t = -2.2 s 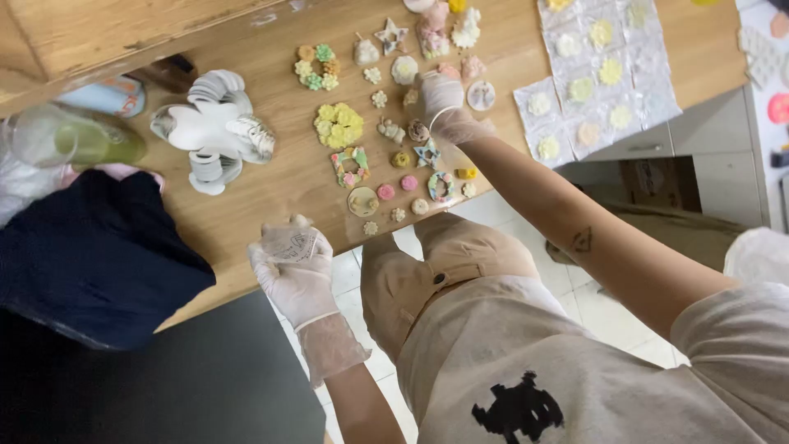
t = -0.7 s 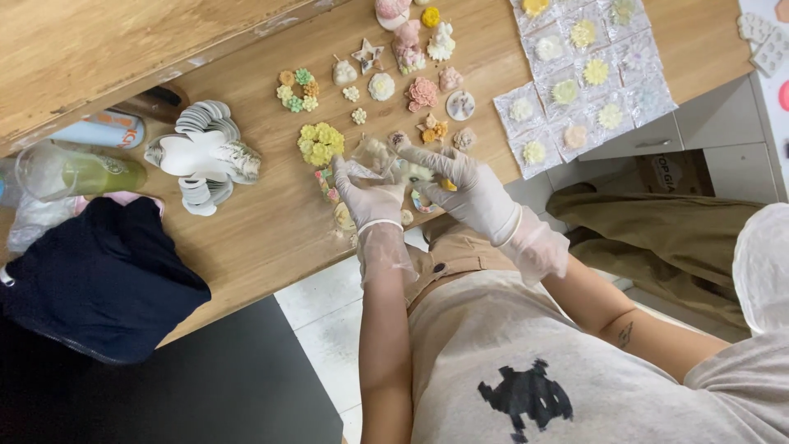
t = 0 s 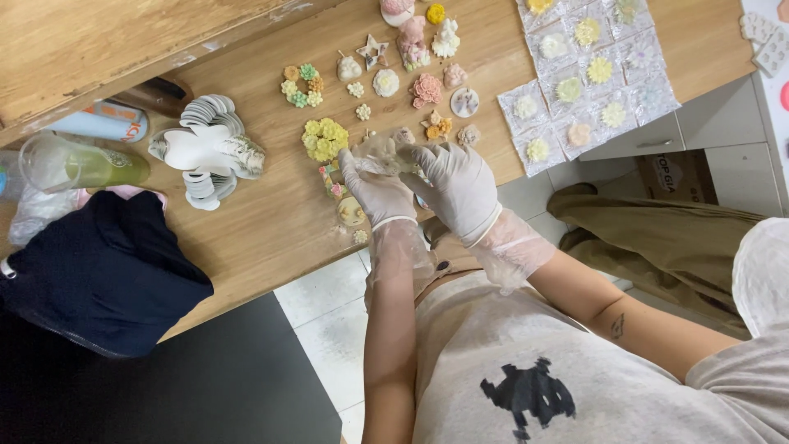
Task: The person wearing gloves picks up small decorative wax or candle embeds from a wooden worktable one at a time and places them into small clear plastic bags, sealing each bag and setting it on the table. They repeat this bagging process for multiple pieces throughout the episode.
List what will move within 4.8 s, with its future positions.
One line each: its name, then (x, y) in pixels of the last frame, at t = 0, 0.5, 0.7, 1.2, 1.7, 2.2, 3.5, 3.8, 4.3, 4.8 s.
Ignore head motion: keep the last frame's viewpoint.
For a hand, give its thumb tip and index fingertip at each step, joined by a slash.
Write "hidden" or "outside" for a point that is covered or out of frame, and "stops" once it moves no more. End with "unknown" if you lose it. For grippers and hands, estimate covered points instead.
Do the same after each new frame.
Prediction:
clear printed plastic bag: (380, 157) (375, 162) (365, 151) (372, 141) (386, 141) (442, 150) (465, 183) (466, 190) (472, 194) (473, 193)
pale yellow wax flower: (402, 160) (384, 166) (375, 157) (379, 142) (390, 136) (448, 142) hidden hidden hidden hidden
left hand: (342, 153)/(355, 137) (332, 147)/(345, 118) (319, 146)/(332, 105) (328, 141)/(349, 94) (338, 129)/(369, 79) (406, 122)/(449, 89) (431, 159)/(435, 124) (436, 157)/(434, 112) (449, 168)/(454, 154) (452, 172)/(454, 162)
right hand: (406, 179)/(406, 152) (401, 200)/(381, 176) (412, 229)/(387, 210) (390, 222)/(389, 160) (479, 177)/(483, 141) (472, 183)/(451, 142) (495, 146)/(483, 114) (492, 158)/(481, 142) (491, 162)/(479, 152) (499, 161)/(475, 110)

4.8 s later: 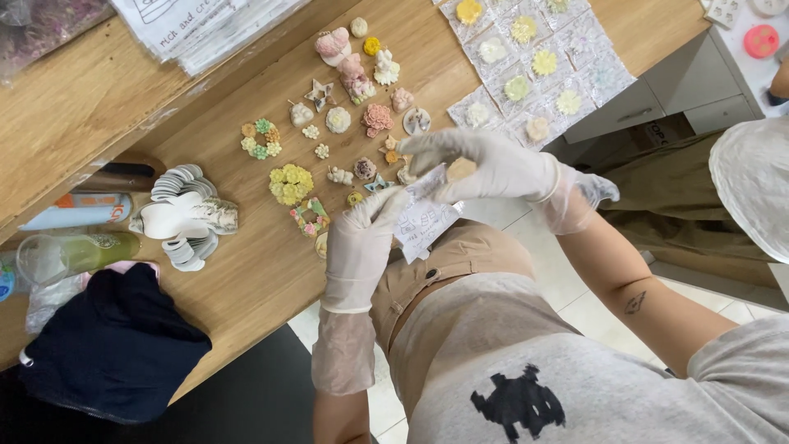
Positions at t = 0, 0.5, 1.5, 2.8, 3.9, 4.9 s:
clear printed plastic bag: (423, 217) (441, 182) (405, 212) (465, 149) (416, 81) (441, 89)
pale yellow wax flower: hidden hidden (416, 213) (475, 145) (420, 78) (450, 83)
left hand: (401, 200)/(404, 187) (404, 179)/(395, 144) (404, 158)/(430, 156) (468, 157)/(470, 147) (435, 226)/(427, 216) (417, 196)/(415, 181)
right hand: (436, 186)/(404, 141) (459, 180)/(460, 170) (431, 189)/(431, 184) (481, 129)/(480, 136) (408, 76)/(386, 49) (448, 99)/(431, 78)

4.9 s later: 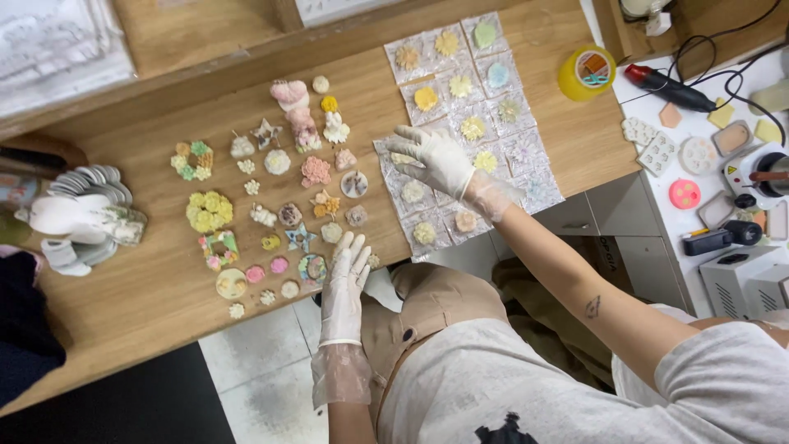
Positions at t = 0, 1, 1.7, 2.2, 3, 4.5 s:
clear printed plastic bag: (397, 158) hidden (438, 147) stops
pale yellow wax flower: (402, 157) hidden (440, 149) stops
clear printed plastic bag: hidden hidden (75, 18) outside (287, 184) (334, 289)
left hand: (341, 251)/(350, 234) (101, 249)/(99, 201) (127, 132)/(5, 66) (131, 134)/(27, 69) (255, 207)/(296, 183) (314, 263)/(332, 251)
right hand: (399, 169)/(388, 147) (105, 90)/(52, 49) (133, 79)/(139, 61) (210, 32)/(216, 25) (357, 239)/(379, 211) (382, 268)/(382, 222)

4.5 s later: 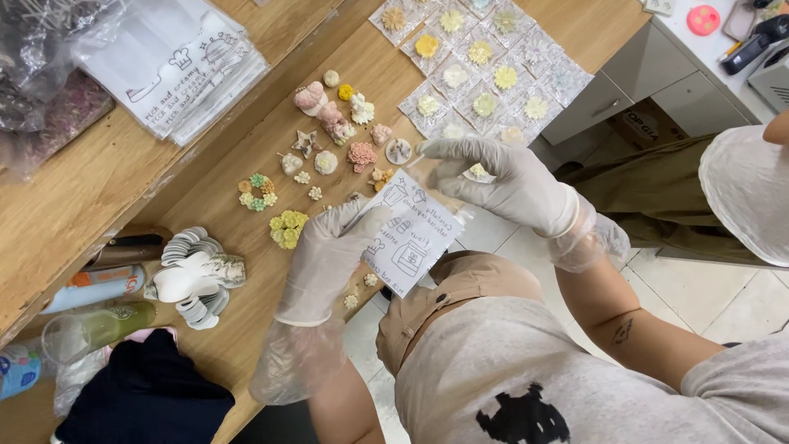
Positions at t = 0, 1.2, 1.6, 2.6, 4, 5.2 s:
clear printed plastic bag: (409, 232) (413, 219) (415, 211) (378, 199) (328, 246) (396, 196)
left hand: (383, 216)/(391, 203) (392, 196)/(397, 198) (396, 190)/(405, 193) (425, 219)/(350, 190) (333, 251)/(296, 244) (391, 201)/(366, 160)
right hand: (444, 187)/(425, 149) (454, 215)/(441, 203) (444, 208)/(439, 194) (398, 205)/(409, 197) (347, 250)/(353, 232) (398, 201)/(412, 190)

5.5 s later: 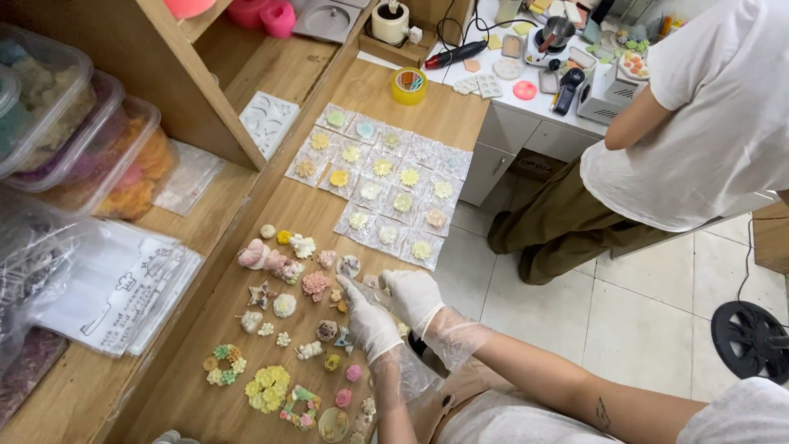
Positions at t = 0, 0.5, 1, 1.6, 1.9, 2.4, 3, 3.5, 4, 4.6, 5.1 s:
clear printed plastic bag: (374, 294) (367, 303) (358, 308) (358, 311) (352, 308) (363, 322) (367, 321) (339, 350) (341, 375) (346, 388) (337, 389)
left hand: (373, 300)/(337, 278) (376, 307)/(343, 300) (362, 328)/(324, 314) (378, 319)/(330, 315) (330, 329)/(329, 330) (333, 316)/(351, 303) (339, 326)/(336, 321) (311, 369)/(302, 338) (310, 407)/(299, 357) (311, 415)/(298, 388) (321, 412)/(288, 389)
right hand: (376, 295)/(388, 290) (373, 298)/(377, 287) (369, 298)/(370, 290) (371, 300)/(376, 294) (368, 298)/(368, 292) (368, 316)/(365, 304) (369, 319)/(359, 307) (356, 340)/(352, 321) (359, 358)/(349, 345) (350, 375)/(345, 363) (344, 377)/(342, 367)

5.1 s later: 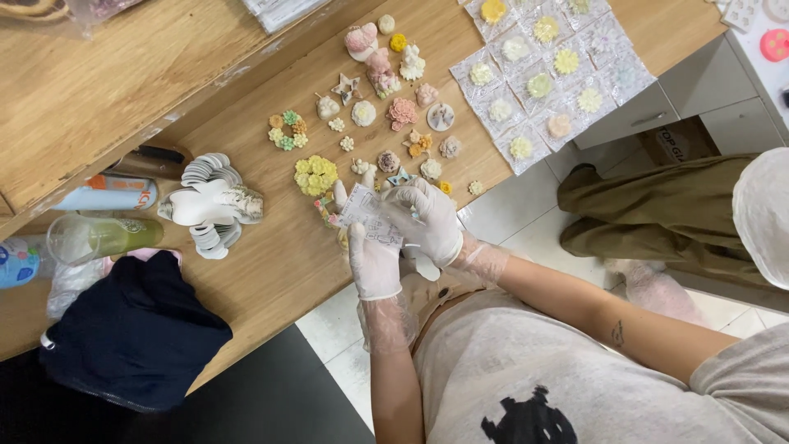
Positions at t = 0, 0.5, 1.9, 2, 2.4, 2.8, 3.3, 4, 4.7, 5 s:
clear printed plastic bag: (375, 216) (368, 218) (342, 192) (340, 190) (330, 191) (325, 192) (342, 210) (354, 216) (339, 247) (340, 260)
left hand: (355, 225)/(334, 184) (330, 222)/(329, 188) (290, 178)/(306, 158) (283, 180)/(298, 155) (264, 179)/(279, 140) (257, 194)/(260, 142) (265, 225)/(292, 122) (302, 202)/(317, 166) (297, 250)/(303, 211) (307, 268)/(300, 240)
right hand: (385, 210)/(390, 201) (385, 214)/(386, 195) (382, 261)/(361, 221) (377, 265)/(358, 218) (373, 280)/(352, 224) (375, 274)/(359, 214) (383, 287)/(355, 223) (370, 269)/(341, 226) (370, 280)/(342, 225) (376, 288)/(349, 249)

